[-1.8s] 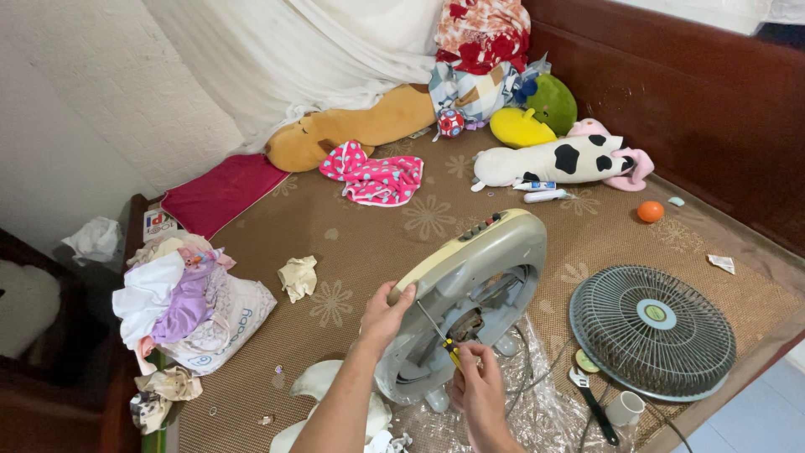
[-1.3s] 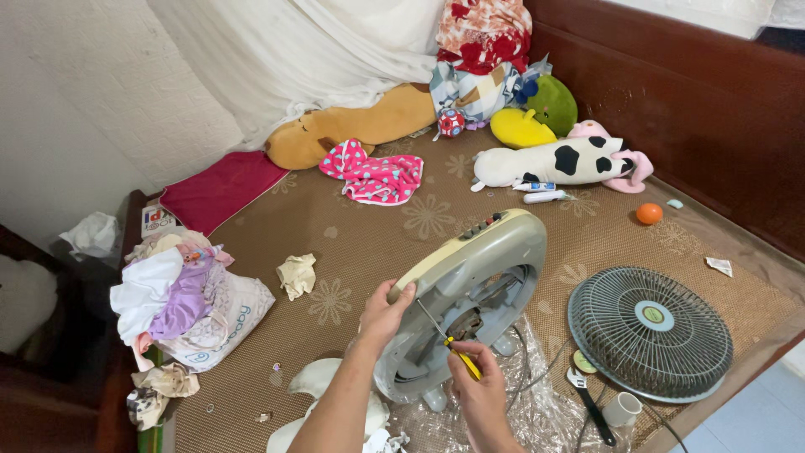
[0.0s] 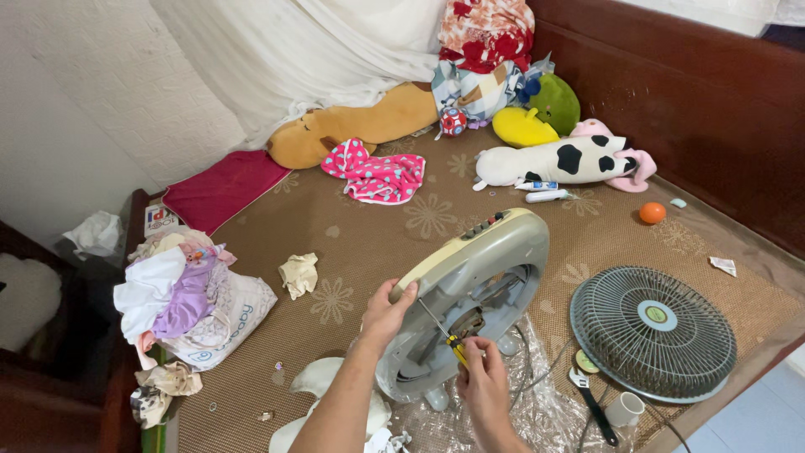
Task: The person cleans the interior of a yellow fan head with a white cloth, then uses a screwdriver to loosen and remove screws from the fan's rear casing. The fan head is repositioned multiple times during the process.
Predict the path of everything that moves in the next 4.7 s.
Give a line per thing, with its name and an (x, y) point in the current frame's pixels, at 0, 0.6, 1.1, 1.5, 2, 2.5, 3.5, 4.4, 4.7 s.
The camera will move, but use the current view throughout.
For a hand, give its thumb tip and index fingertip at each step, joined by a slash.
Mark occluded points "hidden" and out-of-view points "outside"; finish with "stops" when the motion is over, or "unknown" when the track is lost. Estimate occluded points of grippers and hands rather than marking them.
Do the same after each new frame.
yellow and grey fan housing: (464, 302) (462, 302) (463, 304) (464, 305) (462, 305) (463, 304) (454, 303) (487, 312) (500, 354)
yellow-handled screwdriver: (450, 340) (451, 336) (451, 339) (452, 338) (449, 337) (450, 336) (459, 355) (500, 348) (538, 420)
left hand: (415, 284)/(404, 281) (414, 285)/(402, 283) (414, 287)/(401, 283) (414, 287)/(402, 285) (413, 287)/(401, 284) (413, 285)/(399, 280) (399, 301)/(418, 299) (461, 331)/(446, 329) (496, 401)/(474, 387)
right hand: (465, 346)/(461, 345) (465, 346)/(466, 344) (468, 346)/(461, 348) (468, 343)/(460, 343) (454, 351)/(456, 342) (464, 343)/(458, 341) (469, 373)/(466, 355) (475, 339)/(464, 339) (520, 402)/(502, 398)

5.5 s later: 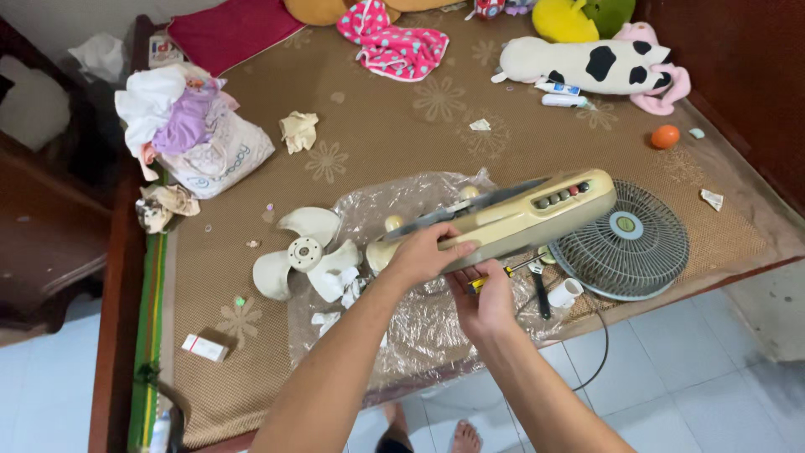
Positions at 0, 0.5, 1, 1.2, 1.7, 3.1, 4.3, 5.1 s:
yellow and grey fan housing: (493, 224) (505, 244) (496, 212) (491, 200) (461, 160) (454, 149) (455, 157) (448, 164)
yellow-handled screwdriver: (506, 271) (518, 298) (498, 258) (493, 255) (485, 306) (438, 312) (395, 225) (389, 225)
left hand: (475, 249)/(457, 244) (494, 281)/(473, 263) (463, 220)/(450, 215) (453, 202)/(443, 199) (434, 156)/(416, 148) (421, 133)/(401, 128) (372, 183)/(366, 144) (370, 184)/(364, 143)
right hand: (478, 262)/(477, 262) (491, 288)/(483, 280) (465, 249)/(458, 237) (459, 242)/(456, 236) (459, 306)/(463, 305) (428, 312)/(430, 316) (403, 229)/(389, 235) (393, 220)/(384, 226)

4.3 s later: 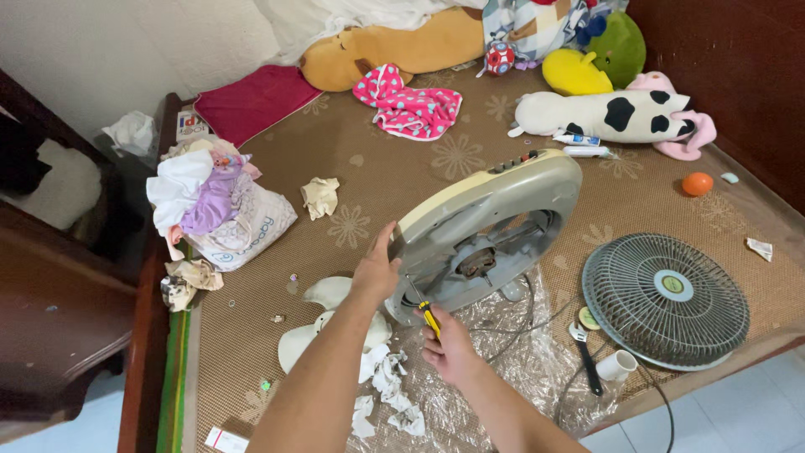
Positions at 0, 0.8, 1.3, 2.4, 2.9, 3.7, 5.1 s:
right hand: (432, 311)/(418, 316) (422, 303)/(412, 308) (414, 300)/(417, 315) (422, 306)/(422, 303) (431, 315)/(432, 317) stops

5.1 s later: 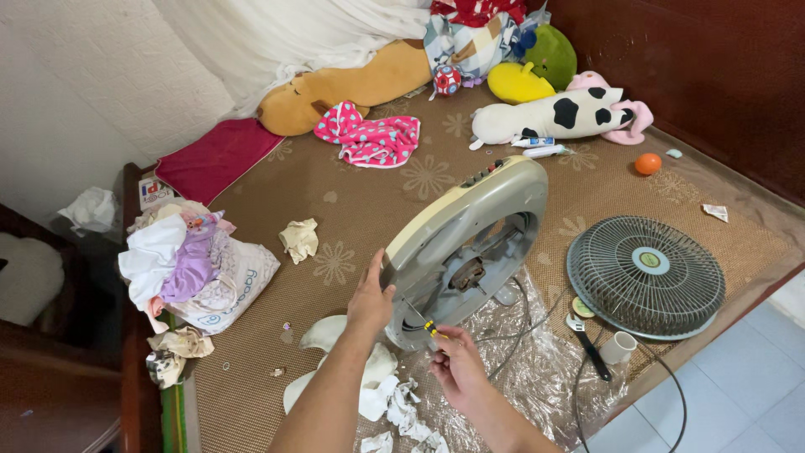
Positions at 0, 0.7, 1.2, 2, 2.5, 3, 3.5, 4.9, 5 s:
yellow and grey fan housing: (465, 249) (465, 248) (466, 248) (466, 247) (466, 248) (464, 246) (466, 252) (559, 306) (560, 301)
yellow-handled screwdriver: (429, 326) (426, 324) (427, 324) (423, 325) (420, 327) (434, 348) (448, 349) (503, 402) (515, 407)
left hand: (392, 288)/(378, 248) (392, 286)/(377, 247) (392, 287)/(378, 247) (391, 287)/(378, 247) (393, 287)/(378, 246) (392, 286)/(378, 245) (414, 287)/(400, 251) (503, 385)/(483, 335) (502, 376)/(483, 325)
right hand: (439, 333)/(441, 332) (436, 334)/(437, 330) (440, 327)/(434, 335) (434, 326)/(430, 330) (426, 335)/(426, 327) (438, 356)/(430, 349) (443, 336)/(431, 328) (493, 386)/(481, 383) (507, 393)/(493, 388)

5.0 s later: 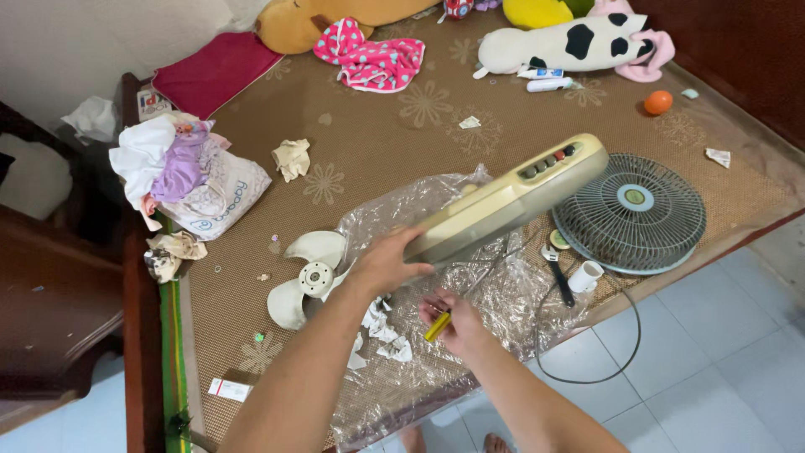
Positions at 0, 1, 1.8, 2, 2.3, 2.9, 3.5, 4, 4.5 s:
yellow and grey fan housing: (493, 211) (426, 177) (435, 147) stops
yellow-handled screwdriver: (453, 311) (475, 320) (530, 163) (531, 154) (525, 146) (520, 139) (523, 138) (522, 142) (520, 131)
left hand: (428, 273)/(421, 230) (374, 196)/(356, 151) (443, 140)/(416, 87) stops
right hand: (447, 299)/(436, 294) (464, 324)/(466, 315) (529, 175)/(528, 160) (530, 164)/(530, 150) (523, 153)/(522, 141) (521, 135)/(518, 132) (522, 140)/(518, 135) (526, 134)/(514, 142) (520, 132)/(517, 127)

